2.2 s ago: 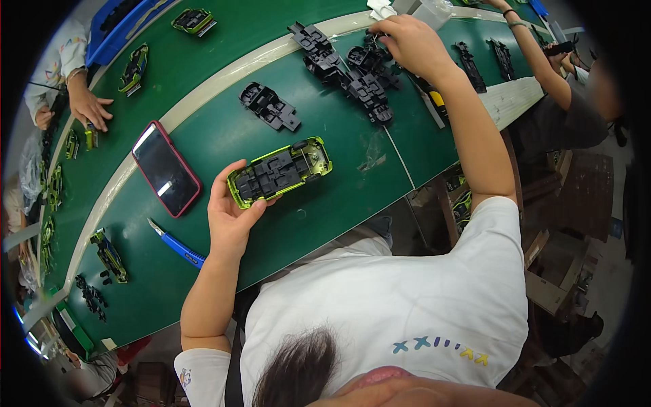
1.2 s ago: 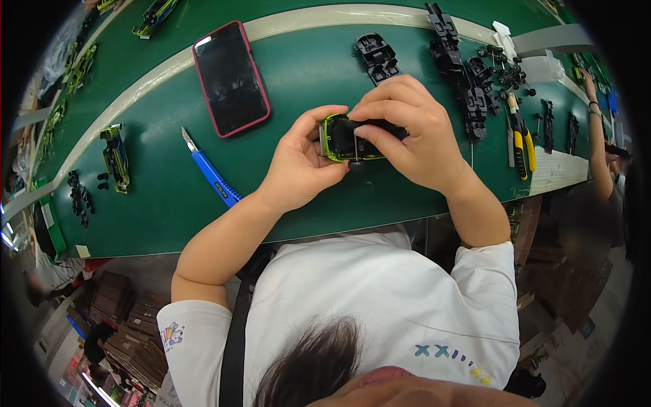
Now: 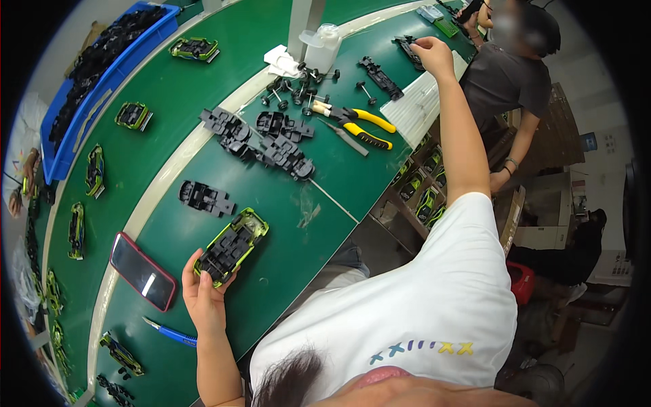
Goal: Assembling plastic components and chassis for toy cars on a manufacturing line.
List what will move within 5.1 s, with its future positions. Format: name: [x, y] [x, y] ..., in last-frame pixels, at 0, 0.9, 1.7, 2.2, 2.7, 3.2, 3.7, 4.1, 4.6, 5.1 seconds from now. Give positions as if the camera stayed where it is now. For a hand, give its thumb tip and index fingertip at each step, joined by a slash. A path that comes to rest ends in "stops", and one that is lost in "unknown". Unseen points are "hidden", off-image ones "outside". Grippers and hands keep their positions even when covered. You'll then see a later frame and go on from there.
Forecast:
lime green toy car body: [232, 247] [239, 247] [228, 249] [227, 251] [228, 254] [230, 254] [226, 259] [228, 255] [223, 260] [223, 259]
metal axle with black wheels: [213, 269] [224, 263] [211, 266] [213, 264] [216, 268] [217, 269] [215, 269] [215, 269] hidden hidden
black plastic chassis plate: [410, 50] [406, 33] [332, 213] [264, 232] [228, 201] [243, 205] [245, 225] [240, 201] [234, 255] [232, 254]
left hand: [203, 272]/[199, 248] [212, 267]/[207, 246] [194, 270]/[195, 249] [179, 271]/[198, 249] [236, 283]/[200, 251] [236, 283]/[200, 252] [228, 288]/[199, 253] [204, 288]/[199, 252] [180, 277]/[200, 252] unknown
right hand: [409, 43]/[416, 43] [413, 54]/[419, 49] [348, 208]/[339, 212] [286, 246]/[265, 234] [245, 217]/[229, 196] [258, 223]/[240, 196] [261, 229]/[236, 211] [255, 219]/[235, 196] [254, 259]/[224, 246] [252, 260]/[222, 247]

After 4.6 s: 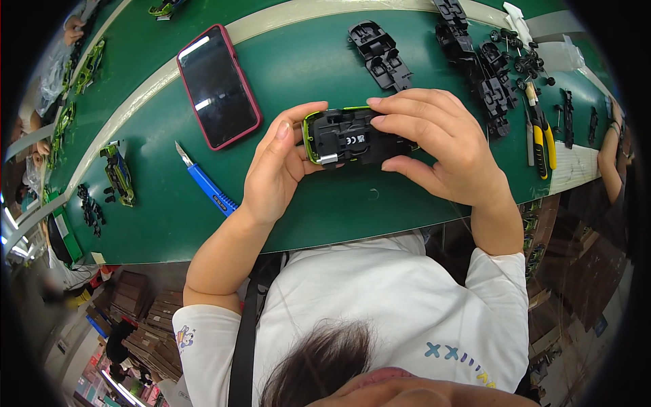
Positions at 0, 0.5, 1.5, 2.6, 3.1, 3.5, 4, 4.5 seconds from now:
lime green toy car body: [358, 135] [356, 134] [360, 136] [366, 179] [352, 186] [346, 175] [318, 142] [307, 130]
black plastic chassis plate: [364, 138] [359, 135] [361, 135] [368, 182] [352, 188] [346, 176] [318, 143] [307, 131]
right hand: [393, 164]/[384, 123] [386, 162]/[375, 122] [431, 105]/[433, 84] [402, 152]/[398, 154] [366, 149]/[368, 154] [355, 130]/[361, 140] [439, 137]/[359, 95] [479, 164]/[378, 107]

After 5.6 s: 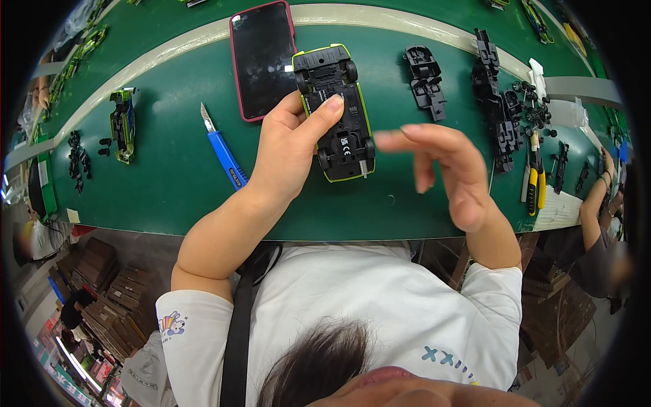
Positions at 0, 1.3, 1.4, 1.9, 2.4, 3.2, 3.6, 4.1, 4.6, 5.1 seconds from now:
lime green toy car body: [334, 113] [351, 130] [344, 124] [334, 112] [334, 110] [325, 105] [324, 107] [328, 110] [330, 109] [337, 111]
black plastic chassis plate: [334, 114] [351, 131] [344, 125] [334, 113] [334, 111] [324, 106] [324, 108] [328, 111] [330, 110] [337, 112]
left hand: [330, 98]/[337, 94] [356, 124]/[359, 113] [349, 115]/[353, 106] [330, 97]/[337, 92] [332, 96]/[340, 92] [319, 94]/[324, 87] [322, 95]/[327, 88] [329, 108]/[330, 96] [340, 97]/[342, 87] [335, 99]/[341, 86]
right hand: [464, 224]/[399, 126] [495, 224]/[425, 137] [489, 215]/[415, 129] [458, 228]/[388, 137] [474, 240]/[406, 152] unknown

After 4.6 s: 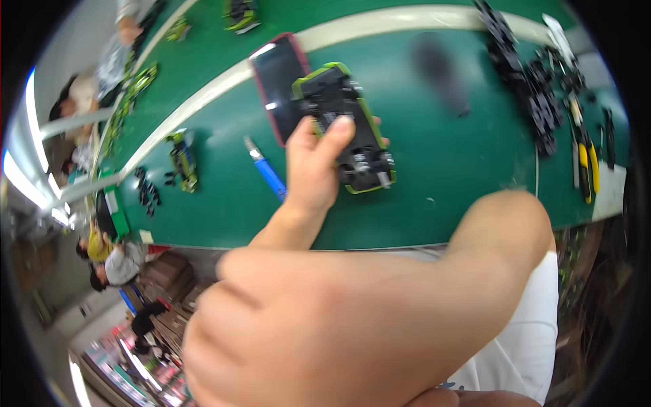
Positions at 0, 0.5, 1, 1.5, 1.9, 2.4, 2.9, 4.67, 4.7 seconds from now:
lime green toy car body: [344, 128] [347, 131] [360, 142] [365, 144] [356, 138] [328, 123] [335, 126] [389, 125] [388, 124]
black plastic chassis plate: [344, 129] [346, 133] [360, 143] [364, 146] [355, 139] [327, 124] [334, 128] hidden hidden
left hand: [346, 117]/[352, 104] [342, 120]/[349, 104] [361, 131]/[365, 117] [376, 146]/[376, 125] [363, 136]/[364, 117] [330, 116]/[331, 102] [341, 119]/[340, 106] [320, 117]/[380, 123] [320, 117]/[380, 122]
right hand: [390, 398]/[351, 358] [371, 108]/[386, 97] [376, 148]/[384, 152] [434, 123]/[424, 114] [528, 120]/[421, 90] [479, 165]/[384, 92] [381, 160]/[376, 108] [376, 127]/[405, 116] [376, 127]/[403, 114]

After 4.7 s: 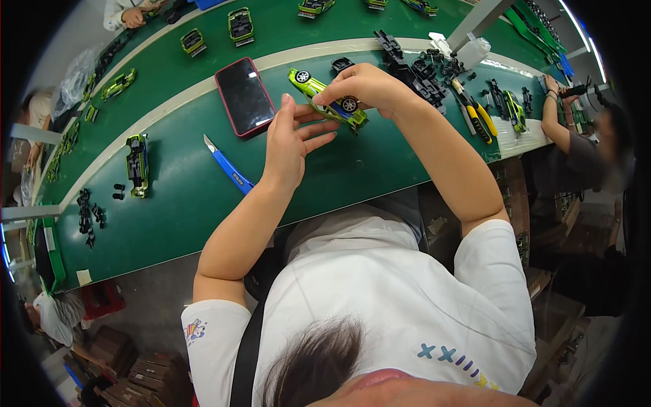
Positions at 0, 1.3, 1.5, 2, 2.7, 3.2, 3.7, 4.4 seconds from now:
lime green toy car body: [328, 100] [467, 101] [514, 98] [527, 80] [522, 78] [527, 74] stops
black plastic chassis plate: hidden [475, 104] [517, 99] [528, 79] [522, 77] [532, 72] [532, 72] hidden
assembled lime green toy car: [515, 112] [515, 112] [515, 112] [515, 112] [515, 112] [513, 110] [482, 99] [344, 135]
left hand: [285, 93]/[320, 106] [333, 151]/[328, 122] [333, 147]/[333, 124] [319, 163]/[319, 143] [318, 166]/[317, 146] [326, 157]/[326, 138] [349, 146]/[350, 130] [348, 134]/[348, 126]
right hand: [319, 103]/[335, 98] [461, 122]/[477, 107] [508, 111]/[521, 103] [526, 89]/[529, 79] [525, 81]/[522, 71] [507, 114]/[516, 107] [491, 114]/[467, 97] [416, 122]/[377, 113]

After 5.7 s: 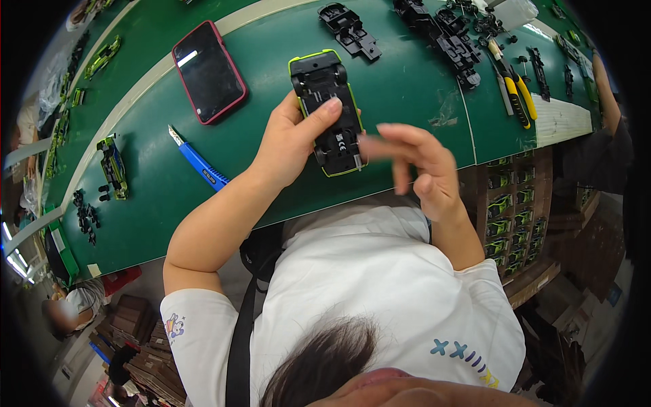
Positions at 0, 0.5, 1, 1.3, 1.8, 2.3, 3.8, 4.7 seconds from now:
assembled lime green toy car: [327, 113] [317, 111] [314, 120] [309, 117] [305, 113] [308, 113] [306, 107] [315, 125]
left hand: [332, 99]/[336, 93] [326, 103]/[323, 90] [336, 115]/[322, 87] [328, 109]/[316, 88] [322, 102]/[311, 86] [329, 102]/[315, 85] [323, 95]/[314, 85] [327, 115]/[332, 94]
right hand: [426, 180]/[382, 130] [332, 150]/[369, 92] [346, 152]/[376, 103] [345, 148]/[376, 101] [341, 143]/[371, 96] [344, 140]/[375, 109] [341, 141]/[372, 104] [445, 187]/[410, 108]

